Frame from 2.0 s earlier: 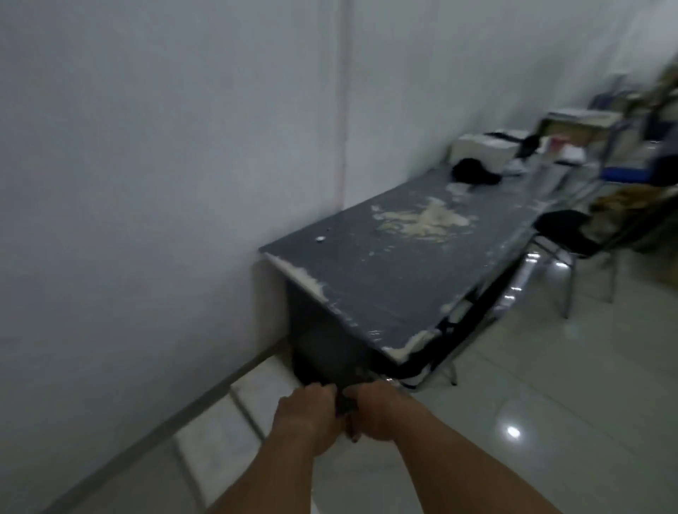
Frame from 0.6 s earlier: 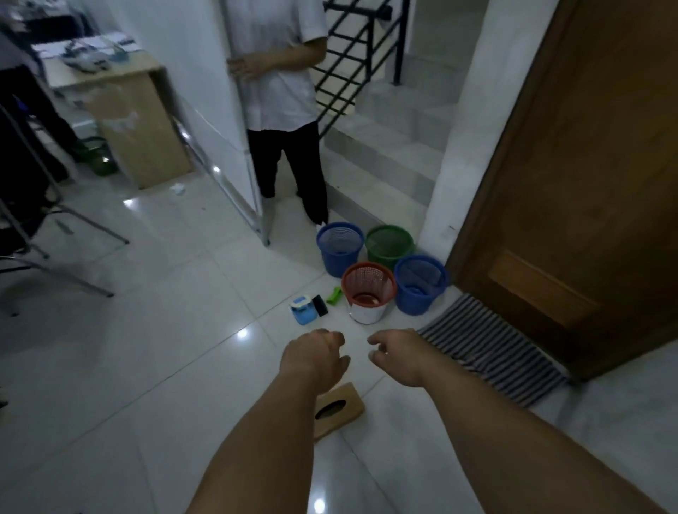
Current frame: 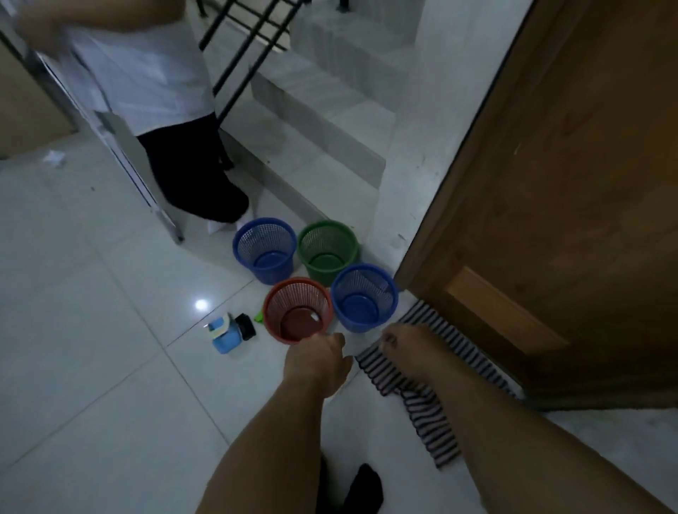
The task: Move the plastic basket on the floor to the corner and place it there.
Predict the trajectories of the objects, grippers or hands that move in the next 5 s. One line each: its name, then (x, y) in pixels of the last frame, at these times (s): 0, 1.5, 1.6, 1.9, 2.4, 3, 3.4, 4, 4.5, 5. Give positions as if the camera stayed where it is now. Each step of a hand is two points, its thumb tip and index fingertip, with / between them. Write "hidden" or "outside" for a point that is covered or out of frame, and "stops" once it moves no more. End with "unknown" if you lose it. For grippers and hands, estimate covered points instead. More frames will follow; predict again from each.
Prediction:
blue plastic basket: (363, 298) (386, 282) (390, 264) (361, 197) (146, 248) hidden hidden hidden hidden hidden
left hand: (353, 355)/(341, 343) (369, 273)/(363, 258) (373, 252)/(365, 239) (347, 177)/(327, 164) (85, 254)/(20, 258) unknown
right hand: (384, 342)/(383, 342) (413, 276)/(412, 274) (419, 254)/(418, 255) (399, 159)/(399, 157) (153, 158)/(155, 158) unknown

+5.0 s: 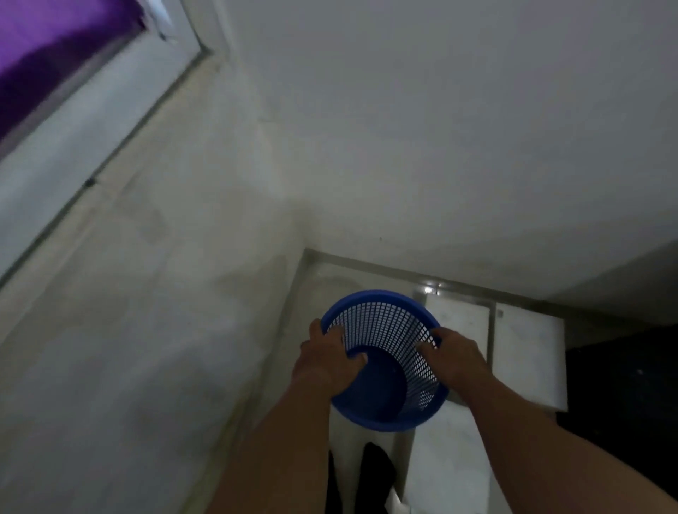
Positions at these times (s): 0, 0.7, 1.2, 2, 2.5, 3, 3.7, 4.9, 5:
blue plastic basket: (382, 360) (378, 338) (378, 343) (378, 358) stops
left hand: (366, 350)/(341, 324) (369, 331)/(354, 312) (371, 339)/(359, 317) (377, 310)/(370, 279) (457, 370)/(460, 349) unknown
right hand: (418, 339)/(429, 331) (401, 328)/(410, 323) (400, 337)/(407, 334) (380, 308)/(389, 299) (488, 391)/(498, 374) unknown

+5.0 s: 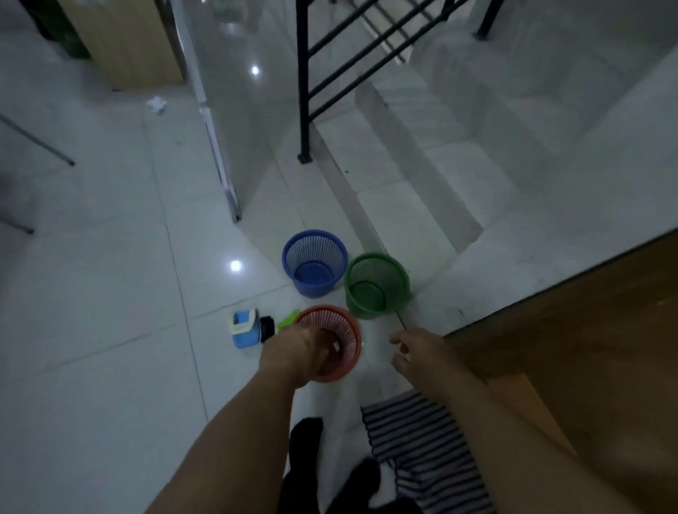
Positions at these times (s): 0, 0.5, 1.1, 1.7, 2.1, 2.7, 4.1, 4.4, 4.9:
red plastic basket: (332, 342) (332, 342) (325, 343) (281, 265) (197, 277) hidden hidden hidden outside
left hand: (329, 348)/(321, 339) (322, 350)/(308, 331) (315, 352)/(303, 334) (271, 270)/(237, 257) (178, 297)/(118, 297) unknown
right hand: (390, 353)/(391, 339) (353, 335)/(348, 321) (348, 339)/(343, 335) (311, 239)/(309, 240) (222, 231)/(214, 224) unknown

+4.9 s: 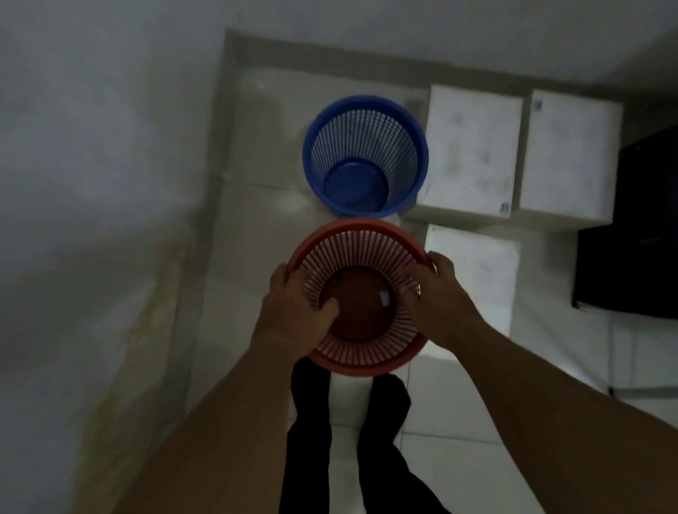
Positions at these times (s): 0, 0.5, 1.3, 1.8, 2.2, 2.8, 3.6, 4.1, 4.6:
red plastic basket: (359, 297) (356, 286) (366, 322) stops
left hand: (335, 302)/(306, 269) (336, 289)/(317, 266) (491, 220)/(441, 144) unknown
right hand: (406, 287)/(403, 270) (395, 281)/(394, 275) (540, 215)/(519, 165) unknown

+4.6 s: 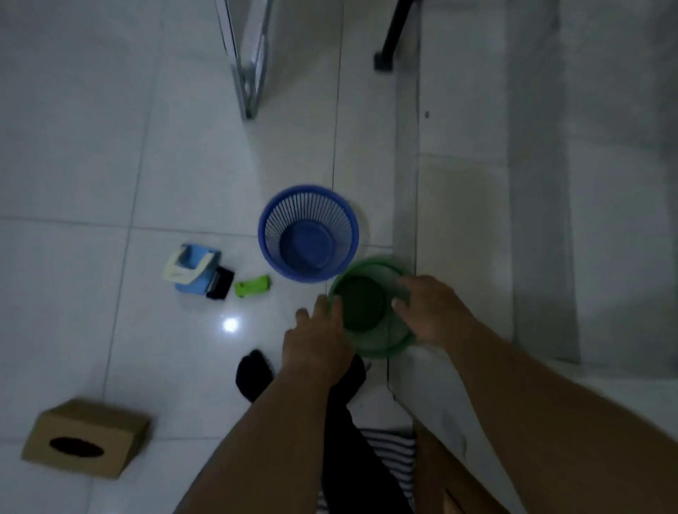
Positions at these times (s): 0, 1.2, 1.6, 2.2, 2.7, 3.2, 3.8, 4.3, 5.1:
green plastic basket: (372, 307) (285, 294) hidden hidden hidden hidden hidden outside outside
left hand: (349, 339)/(333, 291) (233, 329)/(192, 262) unknown
right hand: (392, 297)/(399, 273) (339, 237)/(354, 215) unknown

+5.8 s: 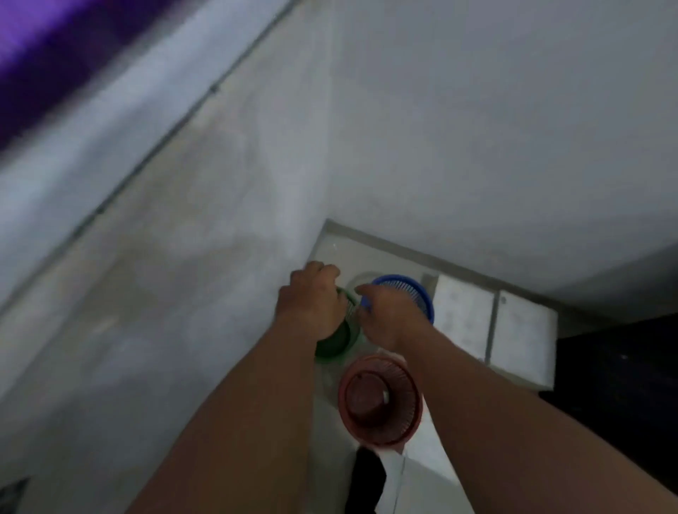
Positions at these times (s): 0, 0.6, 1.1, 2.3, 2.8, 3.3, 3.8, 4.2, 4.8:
left hand: (343, 291)/(337, 269) outside unknown
right hand: (359, 305)/(357, 290) outside unknown

